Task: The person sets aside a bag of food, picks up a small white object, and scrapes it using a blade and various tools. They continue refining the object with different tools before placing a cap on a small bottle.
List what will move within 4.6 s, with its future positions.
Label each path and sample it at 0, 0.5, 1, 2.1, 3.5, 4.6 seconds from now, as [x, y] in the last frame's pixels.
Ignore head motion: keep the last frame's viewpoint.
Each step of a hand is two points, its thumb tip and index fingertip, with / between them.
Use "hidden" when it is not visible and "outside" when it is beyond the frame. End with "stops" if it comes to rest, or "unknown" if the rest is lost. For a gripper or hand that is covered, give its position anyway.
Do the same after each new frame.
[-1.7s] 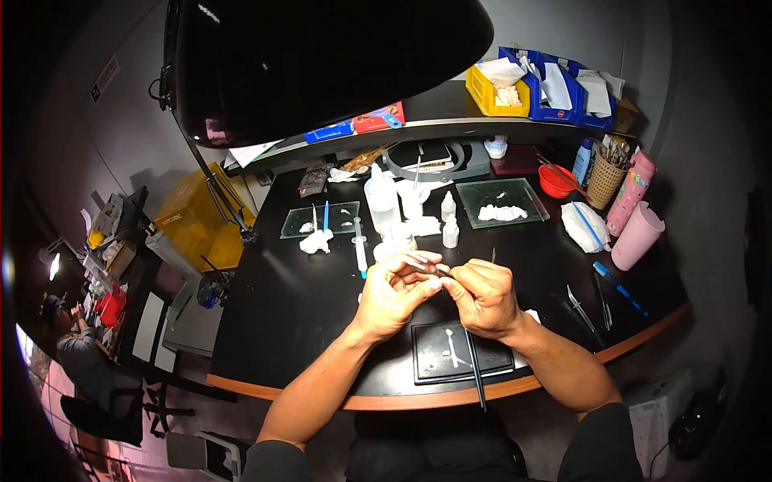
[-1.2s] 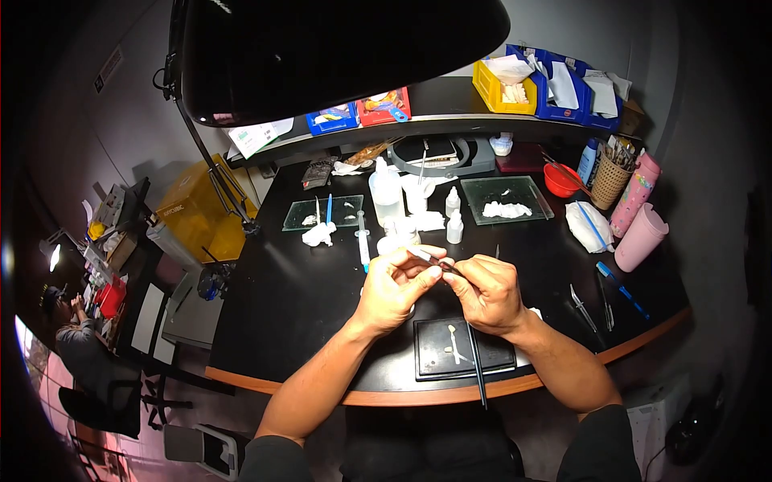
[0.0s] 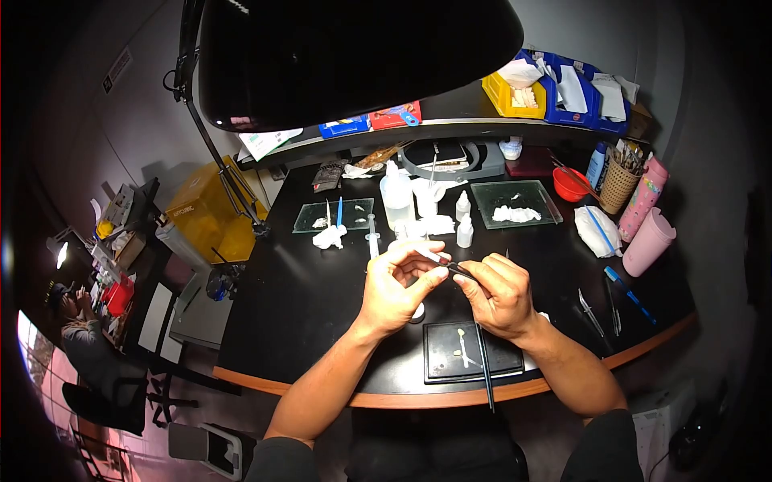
left hand: [442, 274]/[439, 246] [425, 258]/[423, 238] [423, 256]/[422, 237] [438, 273]/[435, 242] [442, 279]/[440, 242] [435, 270]/[433, 242]
right hand: [457, 278]/[465, 268] [461, 278]/[470, 270] [464, 277]/[473, 278] stops

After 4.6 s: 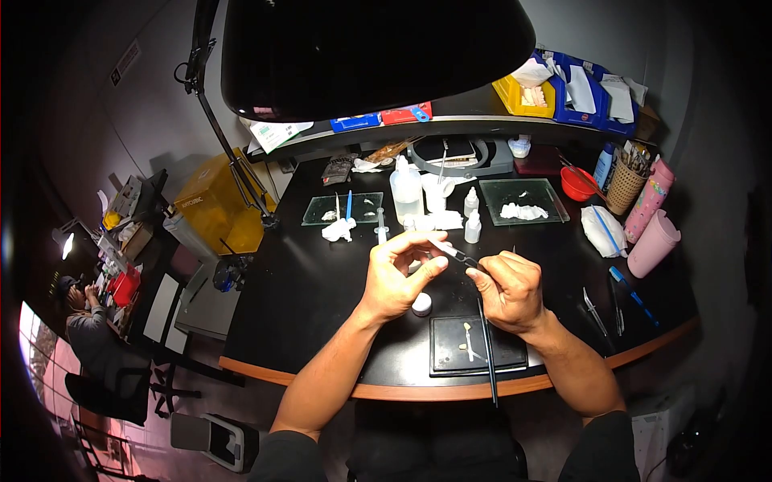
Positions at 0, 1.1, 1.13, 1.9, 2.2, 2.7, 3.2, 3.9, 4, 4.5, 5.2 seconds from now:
left hand: [443, 264]/[442, 236] [442, 259]/[442, 237] [441, 256]/[440, 236] [432, 247]/[427, 238] [435, 253]/[428, 238] [445, 261]/[441, 243] [441, 256]/[440, 239] [440, 258]/[439, 237] [440, 257]/[440, 238] [438, 258]/[437, 245] [434, 254]/[437, 244]
right hand: [469, 270]/[484, 275] [466, 272]/[477, 264] [467, 272]/[477, 264] [471, 268]/[482, 261] [473, 269]/[482, 259] [474, 267]/[478, 255] stops

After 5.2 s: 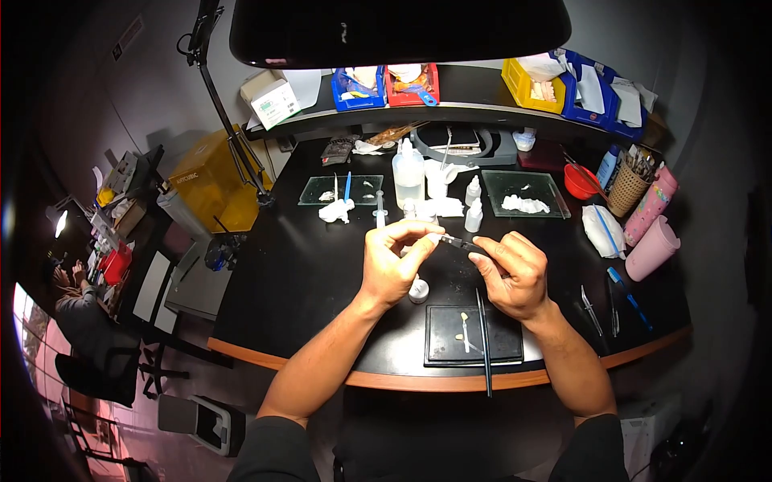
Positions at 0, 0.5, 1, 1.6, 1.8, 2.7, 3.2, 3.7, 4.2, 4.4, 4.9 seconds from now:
left hand: [436, 239]/[440, 230] [440, 244]/[441, 228] [448, 251]/[447, 225] [449, 250]/[448, 228] [450, 250]/[448, 228] [444, 244]/[440, 225] [437, 236]/[438, 221] [448, 248]/[450, 224] [439, 236]/[440, 218] stops
right hand: [473, 258]/[480, 241] [472, 259]/[479, 243] [469, 260]/[478, 246] [469, 260]/[478, 244] [468, 260]/[477, 248] [471, 258]/[467, 262] [475, 254]/[476, 240] [474, 256]/[473, 242] stops

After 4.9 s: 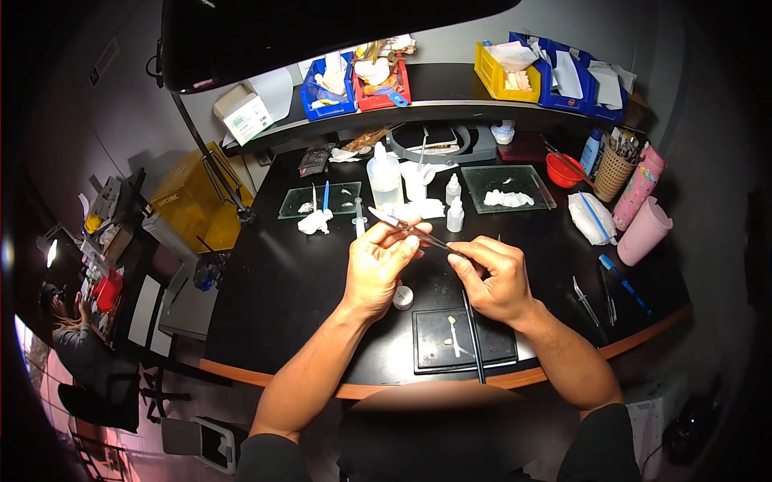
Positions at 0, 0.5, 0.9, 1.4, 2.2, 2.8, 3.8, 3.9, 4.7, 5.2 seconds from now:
black-handled brush with white tip: [434, 241] [436, 241] [430, 249] [429, 253] [417, 248] [433, 256] [434, 254] [434, 255] [412, 239] [368, 225]
left hand: [416, 241]/[416, 216] [416, 240]/[416, 219] [434, 254]/[436, 236] [415, 238]/[428, 227] [429, 247]/[428, 230] [441, 262]/[431, 266] [435, 260]/[423, 274] [434, 259]/[422, 274] [405, 239]/[403, 274] [355, 208]/[392, 212]
right hand: [453, 258]/[451, 247] [454, 257]/[454, 251] [441, 274]/[444, 269] [440, 281]/[445, 278] [436, 288]/[446, 289] [450, 260]/[452, 258] [447, 266]/[445, 262] [447, 266]/[445, 261] [451, 269]/[450, 268] [502, 214]/[504, 230]

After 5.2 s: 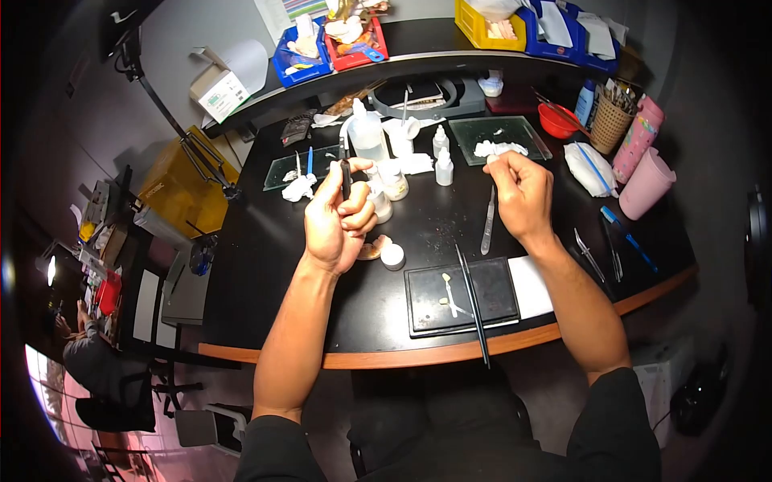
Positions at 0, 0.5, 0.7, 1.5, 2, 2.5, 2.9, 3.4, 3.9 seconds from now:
black-handled brush with white tip: [346, 181] [362, 189] [364, 188] [379, 190] [389, 190] [398, 188] [398, 190] [400, 194] [399, 201]
metal scalpel: [489, 222] [485, 224] [485, 222] [496, 156] [483, 204] [463, 206] [466, 211] [461, 211] [461, 227]
left hand: [331, 165]/[370, 166] [350, 169]/[387, 181] [354, 169]/[389, 183] [373, 179]/[400, 193] [383, 184]/[405, 202] [390, 189]/[412, 208] [395, 190]/[413, 208] [399, 193]/[412, 214] [394, 194]/[403, 223]
right hand: [492, 160]/[496, 178] [496, 223]/[489, 213] [497, 223]/[496, 217] [492, 167]/[500, 165] [472, 201]/[485, 201] [447, 210]/[456, 194] [448, 208]/[456, 202] [447, 205]/[453, 202] [444, 221]/[449, 210]

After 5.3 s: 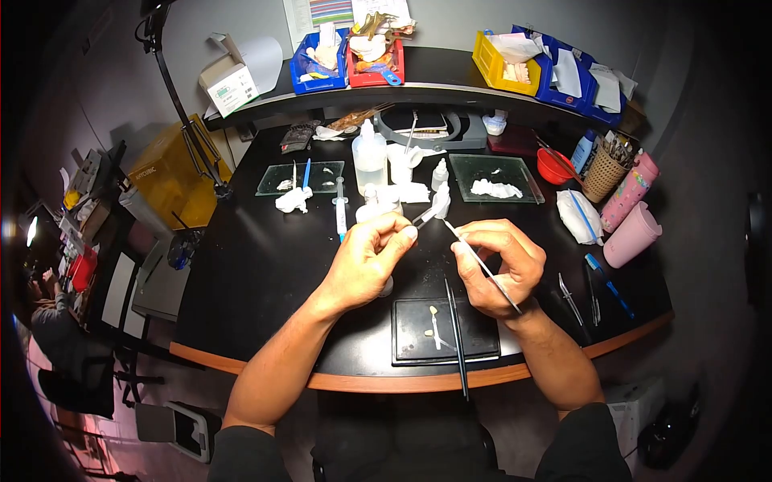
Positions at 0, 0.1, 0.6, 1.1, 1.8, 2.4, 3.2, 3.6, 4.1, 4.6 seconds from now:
black-handled brush with white tip: [409, 225] [410, 227] [407, 230] [420, 237] [426, 249] [415, 248] [414, 248] [407, 239] [408, 241] [406, 233]
metal scalpel: [482, 266] [482, 267] [492, 255] [499, 237] [497, 255] [494, 256] [504, 251] [484, 270] [485, 263] [492, 261]
left hand: [414, 232]/[413, 246] [415, 233]/[415, 246] [401, 222]/[408, 248] [419, 243]/[416, 242] [430, 256]/[418, 253] [421, 249]/[407, 244] [419, 250]/[405, 246] [414, 242]/[398, 238] [413, 243]/[399, 239] [411, 240]/[404, 226]
right hand: [459, 246]/[466, 235] [459, 246]/[466, 236] [471, 234]/[476, 228] [468, 221]/[461, 217] [461, 235]/[467, 222] [463, 234]/[470, 225] [480, 226]/[479, 213] [453, 244]/[457, 233] stops

